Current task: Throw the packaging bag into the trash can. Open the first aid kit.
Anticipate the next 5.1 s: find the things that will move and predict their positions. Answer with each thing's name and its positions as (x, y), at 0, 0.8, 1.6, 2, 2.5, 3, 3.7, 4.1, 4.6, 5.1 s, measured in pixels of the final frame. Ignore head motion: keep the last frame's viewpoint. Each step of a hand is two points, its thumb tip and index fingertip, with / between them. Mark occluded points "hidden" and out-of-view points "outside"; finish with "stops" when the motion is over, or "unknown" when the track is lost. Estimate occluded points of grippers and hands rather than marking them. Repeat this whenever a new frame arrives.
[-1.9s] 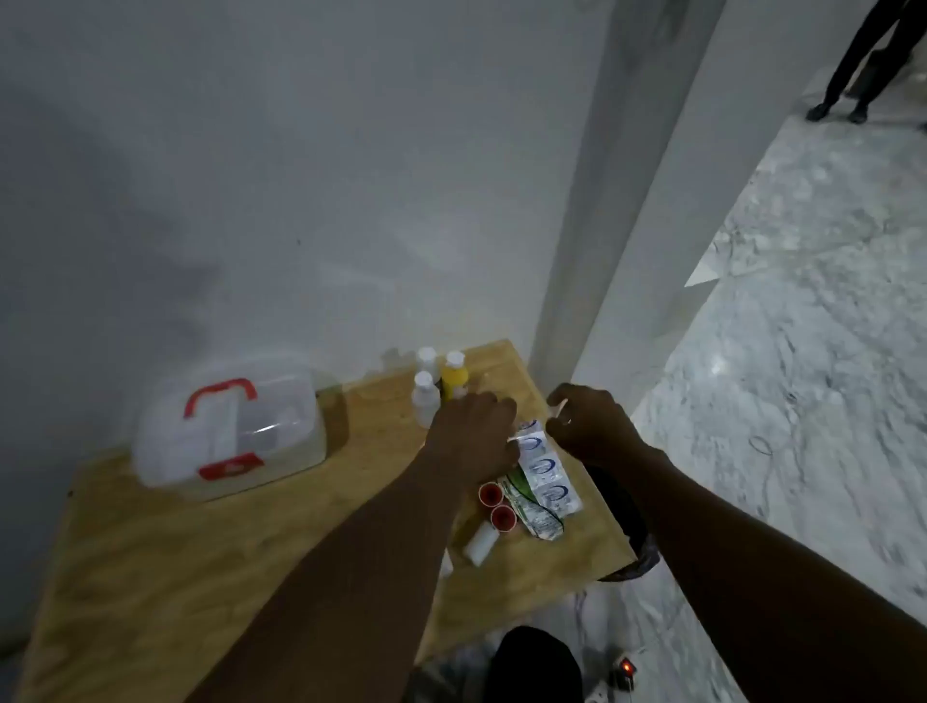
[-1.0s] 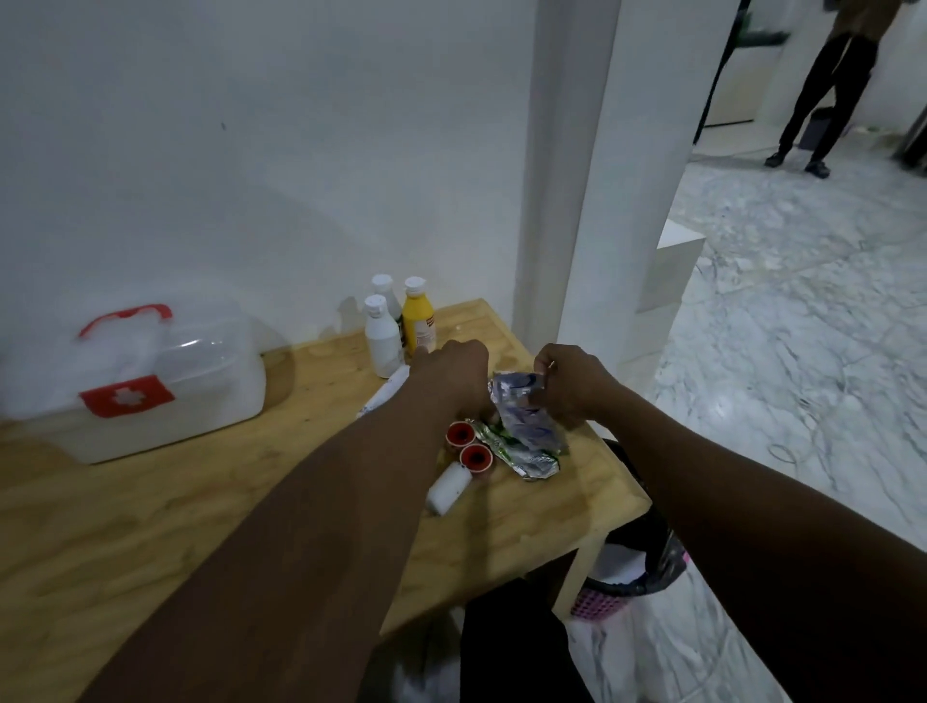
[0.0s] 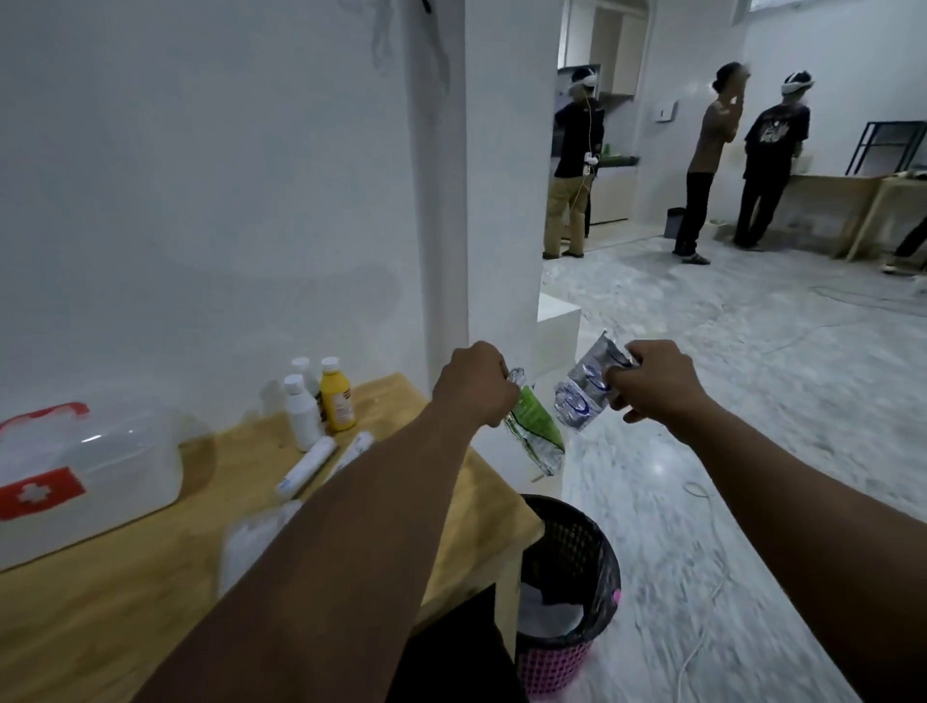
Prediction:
silver and blue packaging bag: (591, 383) (561, 509) hidden hidden hidden hidden hidden hidden hidden hidden
green packaging bag: (535, 426) (535, 487) hidden hidden hidden hidden hidden hidden hidden hidden
first aid kit box with hinged lid: (72, 478) (72, 478) (72, 478) (72, 478) (72, 478) (69, 541) (43, 557) (48, 553) (40, 557) (34, 576)
left hand: (502, 395)/(497, 401) (526, 468)/(530, 458) (448, 389)/(435, 379) (79, 391)/(69, 400) outside outside outside outside outside outside
right hand: (617, 379)/(616, 381) (572, 500)/(575, 501) (489, 380)/(490, 382) (182, 387)/(197, 392) (78, 418)/(141, 394) (116, 436)/(139, 412) (97, 451)/(120, 498) (102, 451)/(132, 481) (60, 456)/(82, 445) outside/(11, 347)

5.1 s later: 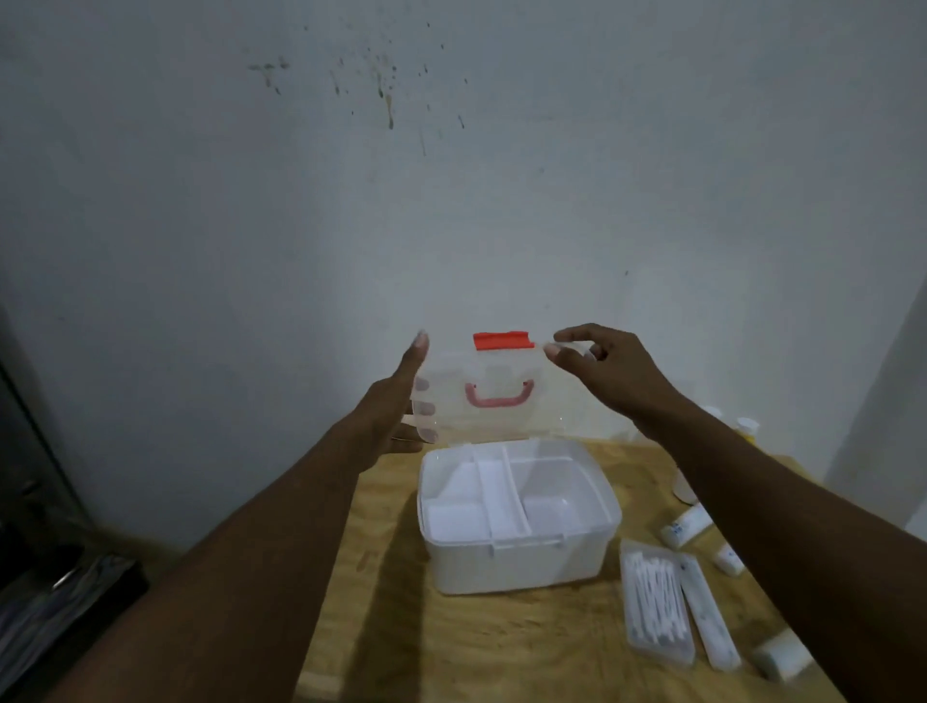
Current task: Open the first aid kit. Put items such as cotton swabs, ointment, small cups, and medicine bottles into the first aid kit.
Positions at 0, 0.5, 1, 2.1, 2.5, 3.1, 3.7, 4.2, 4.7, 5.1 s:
first aid kit box with hinged lid: (517, 507) (504, 517) (502, 520) (518, 519) stops
clear pack of cotton swabs: (656, 600) (656, 600) (656, 600) (645, 591) (591, 414) (541, 504) (544, 506) hidden hidden hidden
left hand: (425, 332)/(433, 389) (457, 376)/(448, 415) (453, 421)/(446, 451) (425, 481)/(423, 468) (427, 484)/(427, 486) (426, 469)/(423, 470) (427, 469)/(424, 469) (429, 468)/(426, 469) (432, 470)/(429, 471) (438, 469)/(434, 470)
right hand: (551, 342)/(555, 338) (577, 394)/(583, 390) (575, 425)/(580, 432) (622, 552)/(652, 528) (584, 385)/(620, 367) (547, 498)/(554, 478) (549, 463)/(552, 483) (512, 426)/(498, 470) (514, 428)/(504, 484) (510, 434)/(504, 476)

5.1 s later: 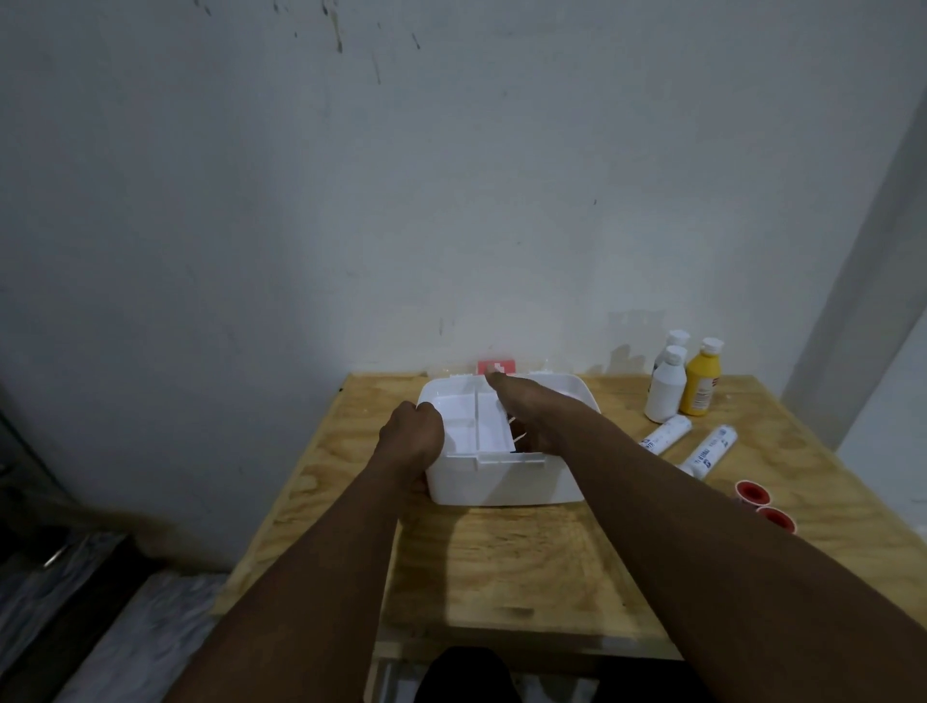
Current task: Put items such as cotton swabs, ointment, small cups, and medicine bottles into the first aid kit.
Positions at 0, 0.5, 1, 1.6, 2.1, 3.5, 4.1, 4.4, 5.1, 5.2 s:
short white gauze roll: (743, 544) (743, 544) (743, 544) (730, 530) (515, 400) (488, 434) stops
long white wrapped roll: (701, 535) (701, 535) (701, 535) (701, 535) (701, 535) (688, 528) (561, 386) (530, 417) (536, 413) (537, 412)
left hand: (419, 407)/(416, 412) (429, 408)/(426, 416) (449, 420)/(461, 426) (458, 412)/(470, 425) (461, 414)/(468, 423) (457, 415)/(471, 425) (460, 412)/(472, 425) (455, 410)/(463, 422) (575, 366)/(571, 360) (662, 390)/(657, 380)
right hand: (487, 368)/(484, 410) (507, 371)/(510, 397) (686, 433)/(701, 435) (730, 520)/(745, 495) (510, 403)/(517, 388) (672, 485)/(678, 461) (546, 355)/(562, 341) (527, 394)/(535, 384) (733, 377)/(729, 382) (778, 415)/(774, 423)

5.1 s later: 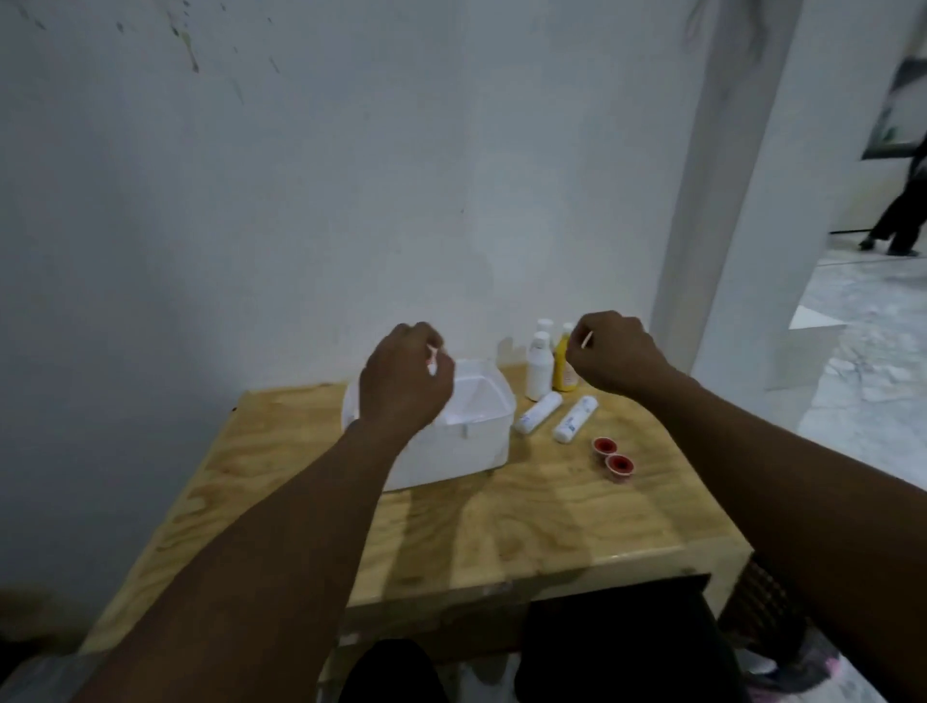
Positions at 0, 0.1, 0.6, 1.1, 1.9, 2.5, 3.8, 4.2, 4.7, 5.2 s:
white wrapped tube: (539, 413) (539, 413) (539, 413) (539, 413) (539, 413) (539, 413) (561, 396) (569, 380) (456, 360) (448, 408)
white wrapped tube with blue print: (575, 419) (575, 419) (575, 419) (575, 419) (575, 419) (575, 419) (594, 416) (601, 386) (510, 324) (475, 401)
small red cup: (604, 448) (604, 448) (609, 447) (543, 353) (369, 397) (365, 400) stops
small red cup: (620, 467) (620, 467) (625, 464) (607, 342) (383, 386) stops
left hand: (442, 353)/(441, 348) (514, 365)/(512, 358) (609, 456)/(601, 450) (547, 353)/(539, 352) (370, 401)/(369, 391) (361, 400)/(368, 394) (538, 405)/(540, 394) (577, 382)/(556, 369) (460, 346)/(449, 337) (459, 422)/(451, 406)
right hand: (572, 349)/(571, 354) (608, 376)/(607, 383) (620, 477)/(622, 467) (600, 347)/(617, 351) (386, 385)/(384, 384) (380, 387)/(378, 383) (578, 425)/(584, 418) (606, 398)/(608, 396) (512, 318)/(516, 306) (470, 404)/(463, 391)

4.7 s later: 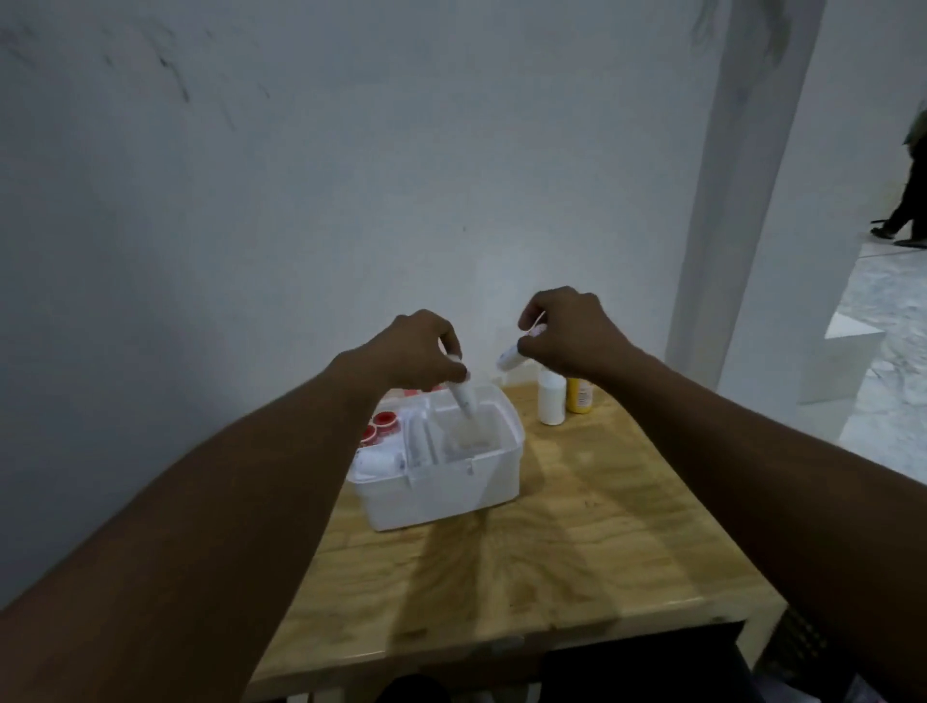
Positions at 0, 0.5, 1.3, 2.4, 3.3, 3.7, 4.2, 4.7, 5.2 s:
white wrapped tube: (461, 391) (452, 443) (450, 452) (448, 454) (453, 447) stops
white wrapped tube with blue print: (517, 352) (481, 434) (475, 445) stops
white medicine bottle: (552, 397) (552, 397) (552, 397) (552, 397) (552, 397) (553, 387) (531, 346) (448, 371) (449, 419)
yellow medicine bottle: (579, 394) (579, 394) (579, 394) (579, 394) (579, 394) (580, 381) (592, 351) (493, 371) (491, 423)
left hand: (464, 376)/(453, 366) (465, 458)/(457, 439) (455, 448)/(456, 442) (449, 440)/(455, 440) (530, 374)/(529, 361) (559, 371)/(554, 351) (534, 323)/(523, 309) (455, 338)/(442, 321) (469, 417)/(460, 396)
right hand: (518, 346)/(523, 333) (476, 437)/(470, 422) (478, 431)/(473, 429) (476, 425)/(470, 420) (585, 364)/(581, 353) (585, 367)/(580, 345) (588, 321)/(592, 314) (495, 341)/(498, 332) (492, 419)/(486, 404)

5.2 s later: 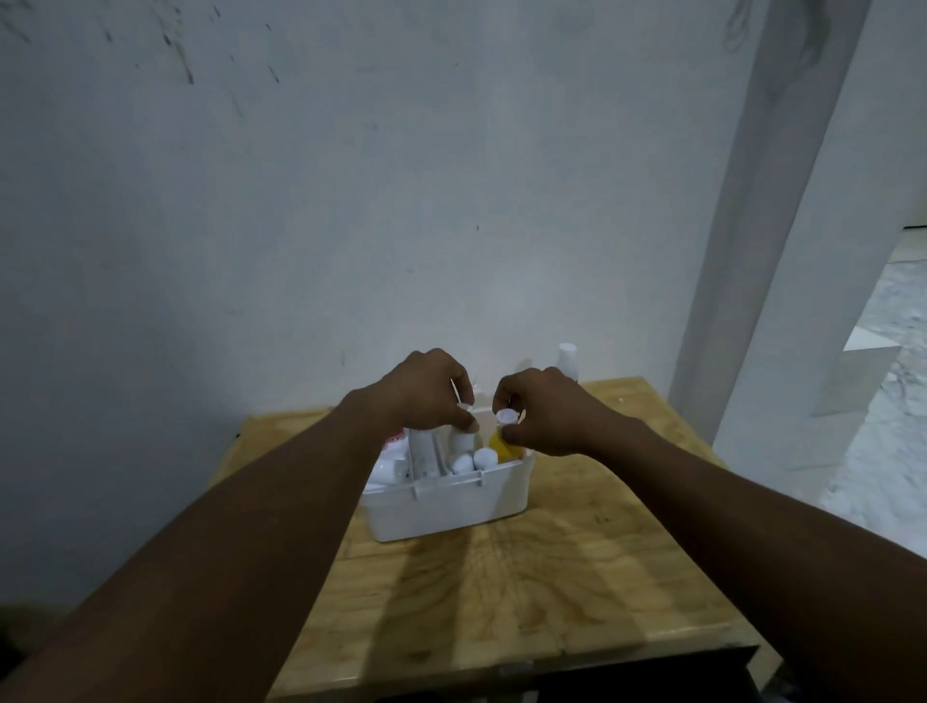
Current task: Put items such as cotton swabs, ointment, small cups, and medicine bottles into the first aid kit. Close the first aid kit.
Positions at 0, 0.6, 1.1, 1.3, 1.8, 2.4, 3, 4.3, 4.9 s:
first aid kit box with hinged lid: (446, 475) (446, 475) (446, 475) (446, 475) (446, 475) (446, 475) (446, 475) (466, 459) (467, 452)
white bottle with green label: (566, 362) (566, 362) (566, 362) (566, 362) (520, 360) (479, 399) (491, 419) (487, 413) (487, 413)
left hand: (478, 426)/(468, 403) (472, 415)/(465, 419) (396, 372)/(380, 376) (381, 395)/(366, 398) (369, 403)/(368, 394) (387, 400)/(384, 391) (391, 401)/(384, 392) (375, 392)/(384, 420) (387, 386)/(384, 399)
right hand: (503, 430)/(497, 413) (498, 403)/(493, 405) (529, 366)/(537, 346) (554, 374)/(560, 335) (557, 340)/(550, 329) (495, 370)/(485, 372) (479, 392)/(478, 398) (512, 371)/(527, 386) (516, 380)/(521, 383)

